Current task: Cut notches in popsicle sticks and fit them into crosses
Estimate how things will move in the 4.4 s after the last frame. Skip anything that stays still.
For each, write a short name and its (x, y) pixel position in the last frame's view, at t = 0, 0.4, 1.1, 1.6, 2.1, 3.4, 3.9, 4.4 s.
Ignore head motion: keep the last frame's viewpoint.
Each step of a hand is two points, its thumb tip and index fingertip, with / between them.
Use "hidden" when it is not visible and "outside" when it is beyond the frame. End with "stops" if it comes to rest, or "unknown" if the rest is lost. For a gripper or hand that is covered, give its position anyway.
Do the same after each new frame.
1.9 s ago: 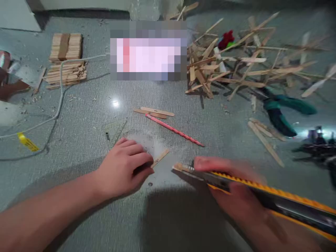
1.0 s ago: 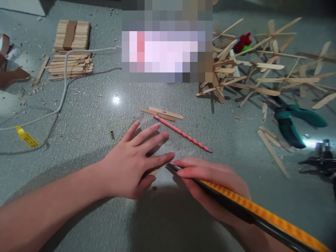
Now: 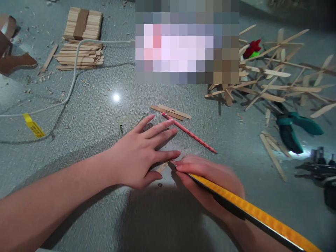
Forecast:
yellow and black utility knife: (248, 212) (238, 217) (230, 227) (237, 220) (232, 218) (226, 220) (221, 226) (223, 226)
left hand: (160, 176)/(179, 154) (161, 175)/(181, 156) (158, 173)/(180, 157) (159, 174)/(181, 156) (167, 178)/(180, 156) (166, 174)/(180, 156) stops
right hand: (180, 172)/(176, 175) (178, 174)/(176, 179) (178, 176)/(177, 185) (178, 176)/(176, 180) (178, 179)/(173, 182) (176, 175)/(171, 180) (173, 176)/(173, 188) unknown

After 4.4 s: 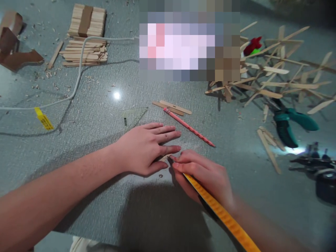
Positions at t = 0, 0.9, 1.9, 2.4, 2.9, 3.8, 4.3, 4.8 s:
yellow and black utility knife: (217, 208) (220, 207) (221, 209) (214, 211) (219, 208) (250, 207) (270, 201) (260, 202)
wooden popsicle stick: (165, 158) (164, 159) (164, 159) (163, 160) (163, 159) (168, 166) (172, 171) (173, 164)
left hand: (166, 165)/(179, 149) (166, 164)/(179, 150) (167, 165)/(180, 150) (166, 164)/(179, 150) (166, 165)/(180, 150) (178, 179)/(171, 148) (165, 163)/(151, 164) (157, 170)/(176, 170)

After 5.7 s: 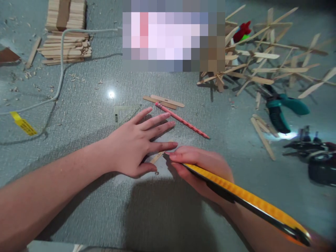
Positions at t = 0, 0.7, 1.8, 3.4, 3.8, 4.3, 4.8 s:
yellow and black utility knife: (239, 196) (223, 204) (223, 207) hidden (289, 185) (256, 167) (247, 181)
wooden popsicle stick: (160, 155) (159, 156) (158, 157) (163, 163) (168, 164) (173, 167) (169, 188)
left hand: (156, 170)/(176, 145) (156, 167)/(176, 144) (156, 167)/(177, 144) (159, 175)/(175, 141) (153, 136)/(140, 136) (157, 160)/(156, 157) (156, 174)/(152, 174)
right hand: (175, 162)/(171, 165) (170, 164)/(164, 169) (169, 167)/(162, 170) unknown

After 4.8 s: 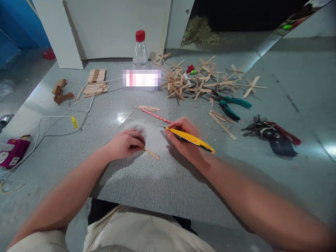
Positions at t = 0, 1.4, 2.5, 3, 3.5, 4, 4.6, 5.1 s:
yellow and black utility knife: (190, 139) (182, 152) (177, 151) (174, 150) (173, 152) (170, 149) (168, 145) (169, 144)
wooden popsicle stick: (151, 153) (149, 147) (150, 144) (150, 144) (151, 144) (150, 144) (148, 139) (148, 140)
left hand: (145, 148)/(144, 151) (140, 145)/(146, 144) (145, 155)/(149, 140) (146, 158)/(148, 140) (145, 159)/(148, 140) (148, 164)/(148, 140) (143, 147)/(149, 139) (143, 147)/(149, 139)
right hand: (166, 131)/(169, 131) (158, 146)/(155, 147) (160, 145)/(155, 143) (159, 146)/(151, 141) (158, 147)/(149, 144) unknown

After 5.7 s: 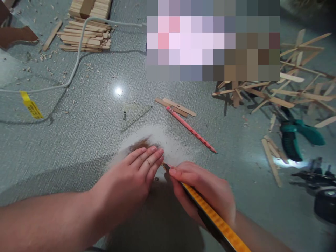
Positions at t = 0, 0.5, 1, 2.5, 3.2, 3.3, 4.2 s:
yellow and black utility knife: (211, 216) (208, 217) (217, 215) (204, 219) (213, 214) (213, 215) (206, 219)
left hand: (151, 181)/(161, 158) (151, 179)/(161, 159) (151, 181)/(161, 159) (155, 190)/(160, 158) (154, 182)/(161, 158) stops
right hand: (174, 178)/(169, 182) (175, 179)/(168, 183) (176, 177)/(170, 181) (176, 182)/(172, 189) (176, 178)/(170, 182) (176, 178)/(170, 181) (173, 179)/(167, 183)

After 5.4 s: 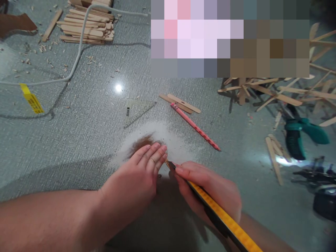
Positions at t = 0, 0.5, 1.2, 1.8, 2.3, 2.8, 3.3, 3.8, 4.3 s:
yellow and black utility knife: (218, 212) (217, 213) (213, 216) (223, 214) (217, 215) (214, 219) (226, 216) (225, 216) (216, 214)
left hand: (157, 179)/(164, 155) (157, 177)/(165, 155) (157, 189)/(163, 155) (157, 187)/(164, 155) (157, 184)/(163, 155) (158, 194)/(163, 155) (159, 197)/(164, 155) (159, 195)/(164, 155) (158, 191)/(163, 155)
right hand: (179, 174)/(174, 179) (178, 175)/(173, 178) (180, 178)/(175, 184) (179, 176)/(175, 179) (177, 176)/(174, 179) (181, 180)/(176, 186) (182, 176)/(177, 179) (181, 176)/(173, 177) (182, 178)/(177, 182)

